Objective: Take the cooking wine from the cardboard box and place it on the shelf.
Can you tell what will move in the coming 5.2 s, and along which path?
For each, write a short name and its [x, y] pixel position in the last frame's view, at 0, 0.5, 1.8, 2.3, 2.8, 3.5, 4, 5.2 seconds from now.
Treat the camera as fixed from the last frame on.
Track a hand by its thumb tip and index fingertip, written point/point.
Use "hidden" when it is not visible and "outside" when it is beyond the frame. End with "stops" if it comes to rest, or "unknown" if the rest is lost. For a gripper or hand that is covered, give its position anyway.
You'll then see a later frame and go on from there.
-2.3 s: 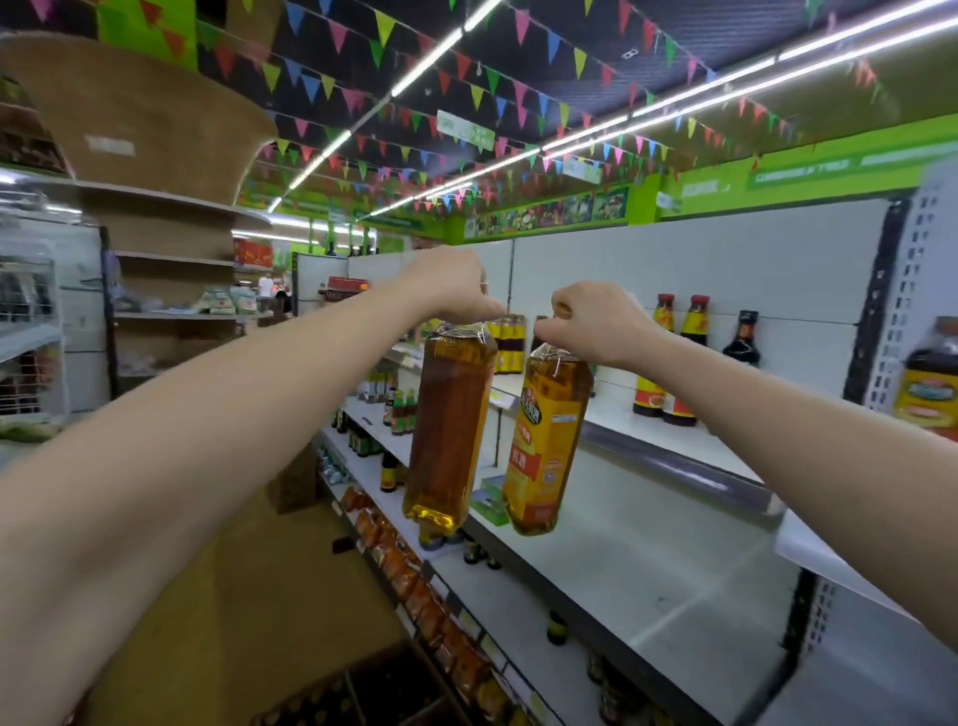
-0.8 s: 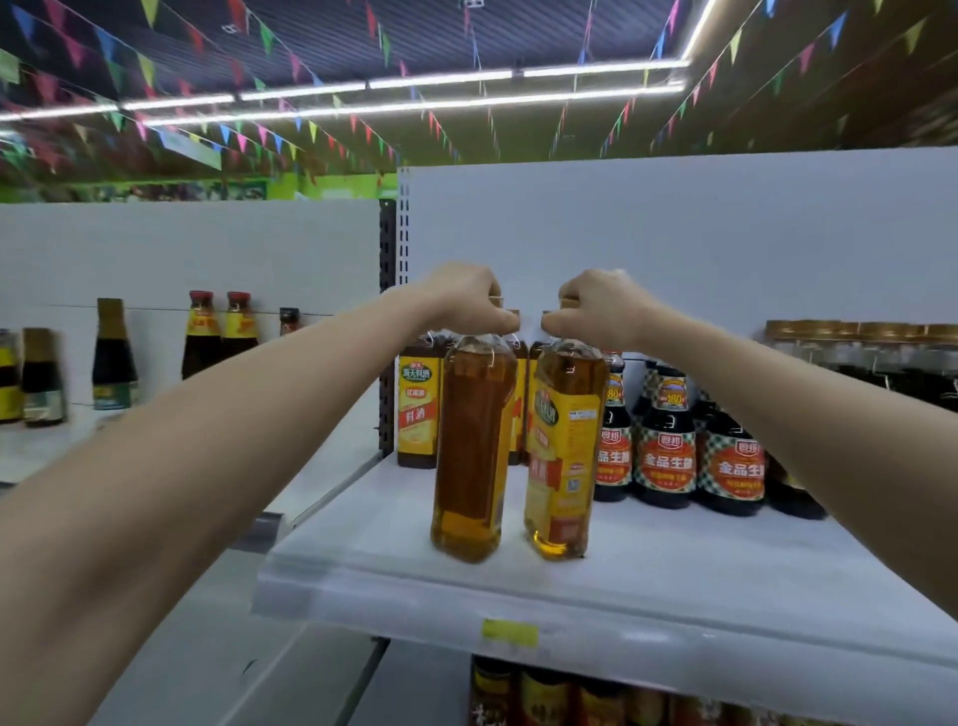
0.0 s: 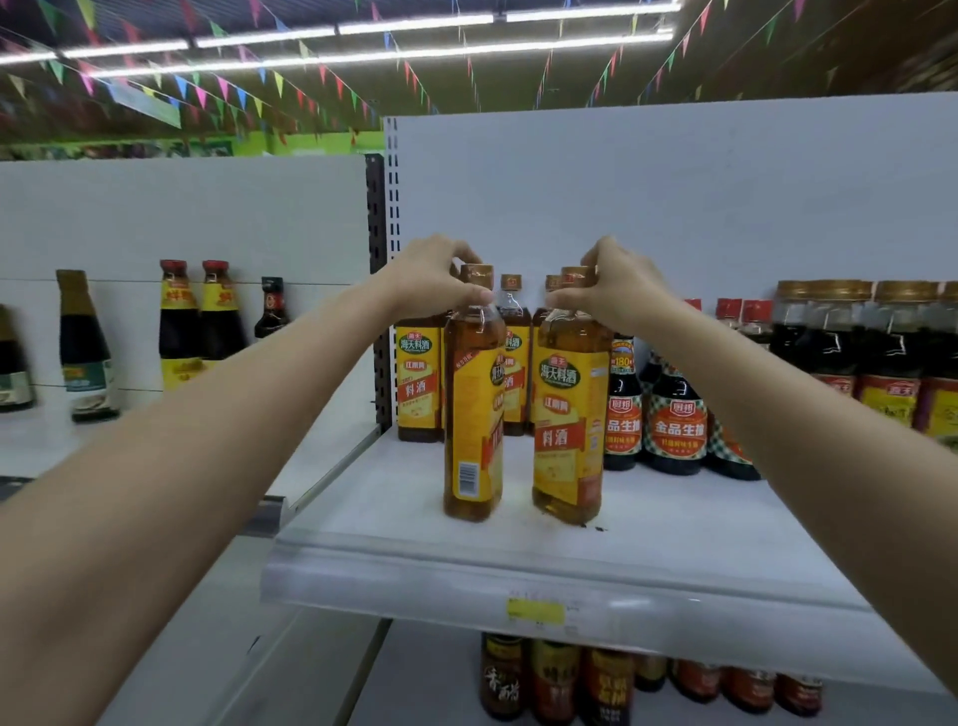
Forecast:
yellow-label cooking wine bottle: [474, 404] [485, 397] [495, 391] [497, 377] [501, 369] stops
yellow-label cooking wine bottle: [570, 407] [556, 398] [549, 397] [543, 379] [543, 369] [550, 365] [552, 362] [531, 392]
left hand: [497, 294]/[486, 268] [472, 295]/[478, 286] [493, 449]/[450, 362] [493, 431]/[459, 372] [499, 414]/[464, 339] [504, 411]/[473, 333] [500, 410]/[475, 339] [479, 424]/[482, 414]
right hand: [543, 293]/[580, 265] [563, 289]/[566, 279] [550, 451]/[602, 363] [544, 430]/[576, 391] [544, 418]/[571, 392] [557, 411]/[572, 412] [587, 418]/[577, 406] [519, 440]/[527, 393]

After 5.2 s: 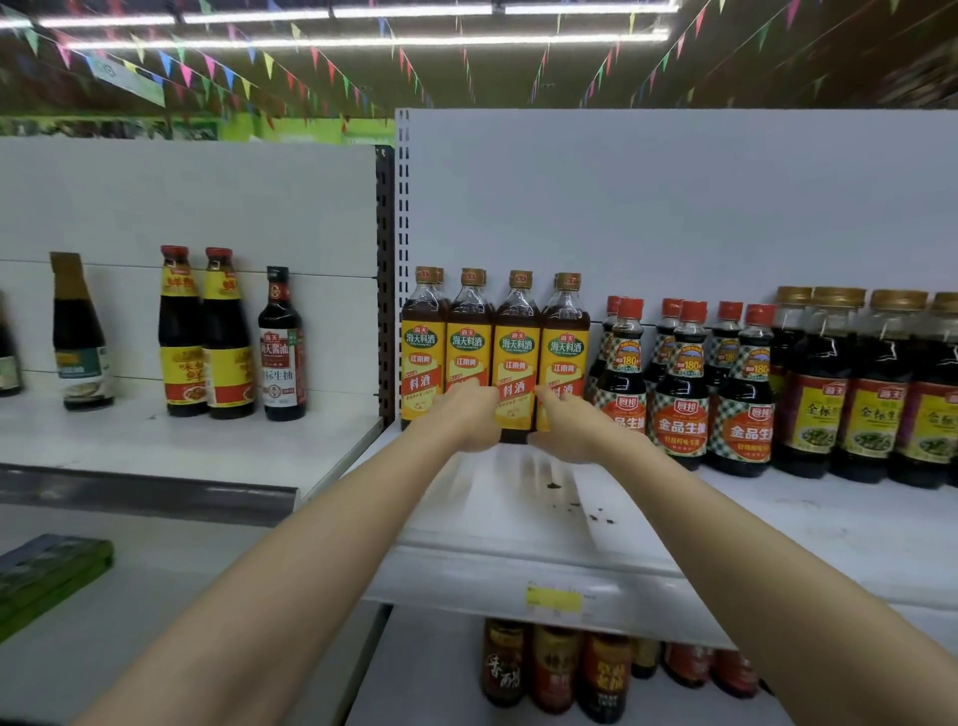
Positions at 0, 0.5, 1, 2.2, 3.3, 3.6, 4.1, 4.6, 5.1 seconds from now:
left hand: [491, 419]/[493, 409] [364, 437]/[346, 420] outside unknown
right hand: [530, 435]/[537, 390] [368, 513]/[399, 455] outside unknown

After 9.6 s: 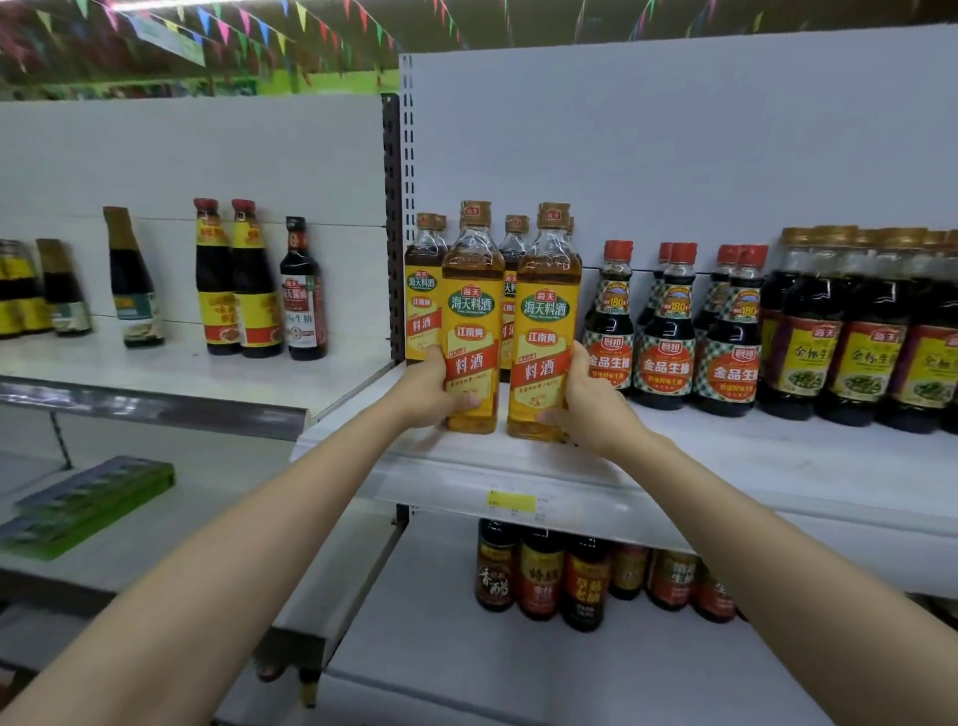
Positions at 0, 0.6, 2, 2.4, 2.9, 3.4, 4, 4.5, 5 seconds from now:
yellow-label cooking wine bottle: [472, 323] [439, 314] [426, 301] [424, 301] [415, 301] [395, 307] [395, 307] hidden hidden
yellow-label cooking wine bottle: [543, 329] [497, 319] [470, 303] [469, 304] [454, 302] [448, 308] [448, 308] hidden hidden
left hand: [481, 396]/[455, 348] [448, 382]/[431, 352] [432, 356]/[414, 341] [429, 356]/[413, 340] [415, 363]/[397, 344] [355, 374]/[328, 355] outside outside outside
right hand: [536, 413]/[573, 341] [490, 396]/[520, 356] [465, 365]/[492, 331] [463, 367]/[493, 328] [444, 365]/[473, 336] [357, 391]/[384, 344] outside outside outside

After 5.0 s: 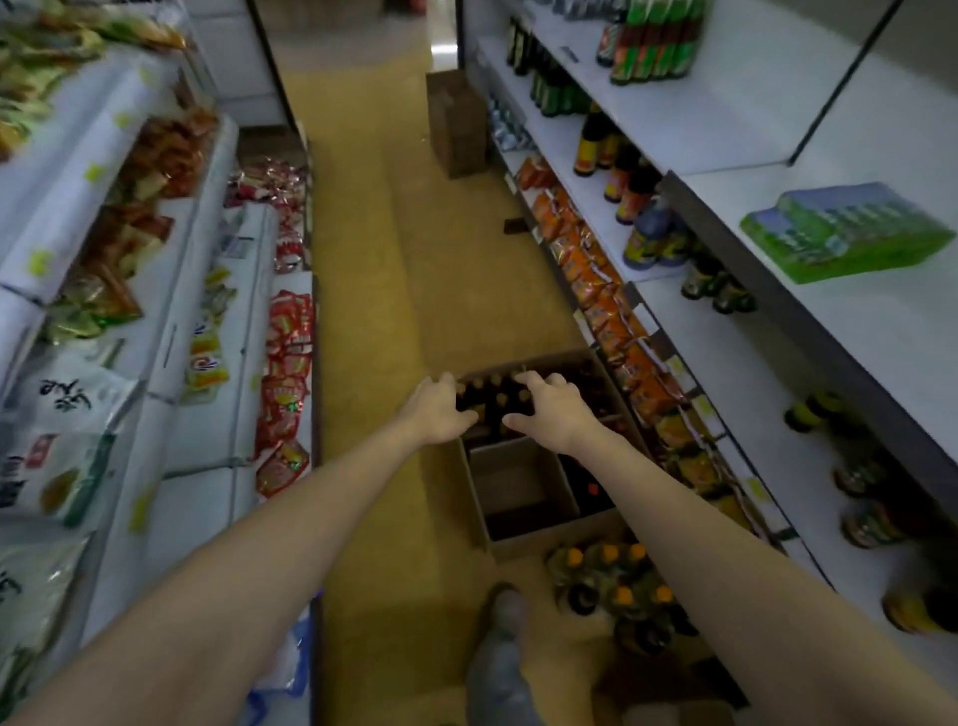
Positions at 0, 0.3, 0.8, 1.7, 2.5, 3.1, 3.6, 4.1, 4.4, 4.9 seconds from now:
yellow-label cooking wine bottle: hidden hidden [516, 357] [502, 408] [513, 370] [562, 323] [938, 643] hidden hidden hidden
yellow-label cooking wine bottle: hidden hidden [535, 353] [522, 400] [536, 377] [636, 327] outside hidden hidden hidden
left hand: [477, 409]/[453, 384] [484, 358]/[461, 343] [518, 366]/[501, 349] [510, 405]/[503, 392] [521, 341]/[514, 334] [602, 247]/[583, 233] unknown
right hand: [502, 412]/[518, 374] [519, 365]/[528, 340] [535, 361]/[547, 345] [515, 403]/[523, 392] [538, 350]/[544, 347] [651, 240]/[673, 237] unknown

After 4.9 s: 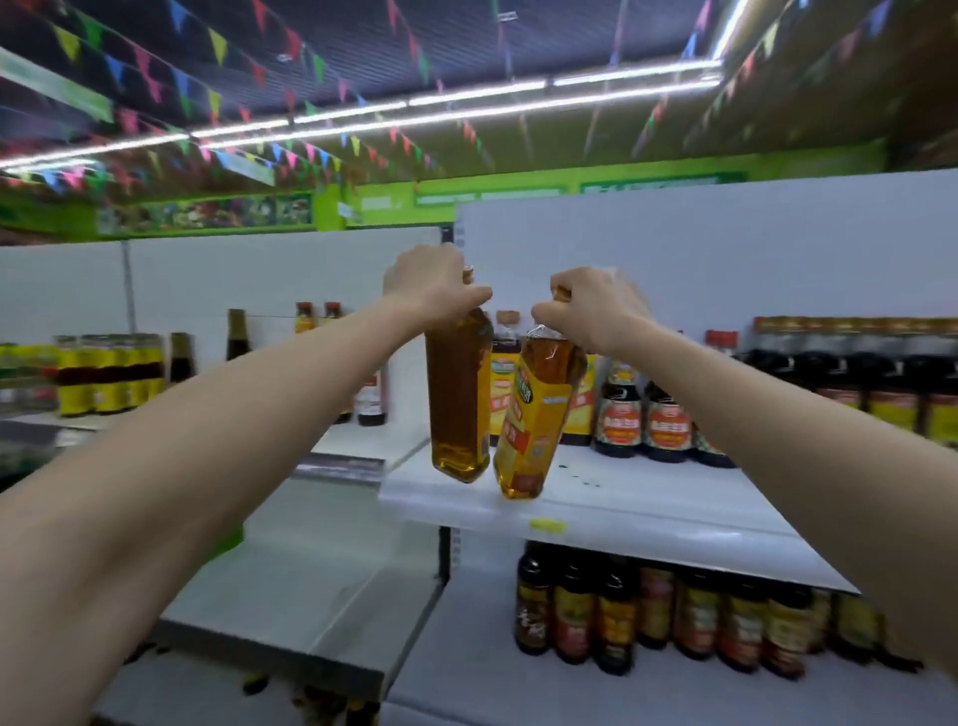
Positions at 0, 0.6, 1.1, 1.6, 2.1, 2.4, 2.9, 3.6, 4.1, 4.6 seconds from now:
yellow-label cooking wine bottle: [458, 386] [551, 399] [551, 411] [551, 409] [552, 406] [552, 402] [546, 398] [544, 398] [540, 394] [534, 387]
yellow-label cooking wine bottle: [536, 407] [630, 397] [617, 409] [608, 412] [609, 409] [602, 404] [598, 402] [598, 401] [587, 396] [577, 389]
left hand: [480, 286]/[451, 296] [576, 301]/[549, 310] [573, 318]/[549, 327] [573, 320]/[551, 317] [579, 324]/[545, 311] [561, 323]/[558, 322] [552, 324]/[549, 323] [556, 448]/[527, 406] [548, 442]/[522, 409] [537, 431]/[513, 411]
right hand: [535, 303]/[568, 314] [618, 305]/[647, 314] [599, 320]/[623, 328] [587, 321]/[607, 322] [593, 325]/[622, 304] [600, 322]/[614, 311] [603, 326]/[600, 327] [588, 458]/[621, 397] [577, 449]/[609, 402] [568, 438]/[594, 419]

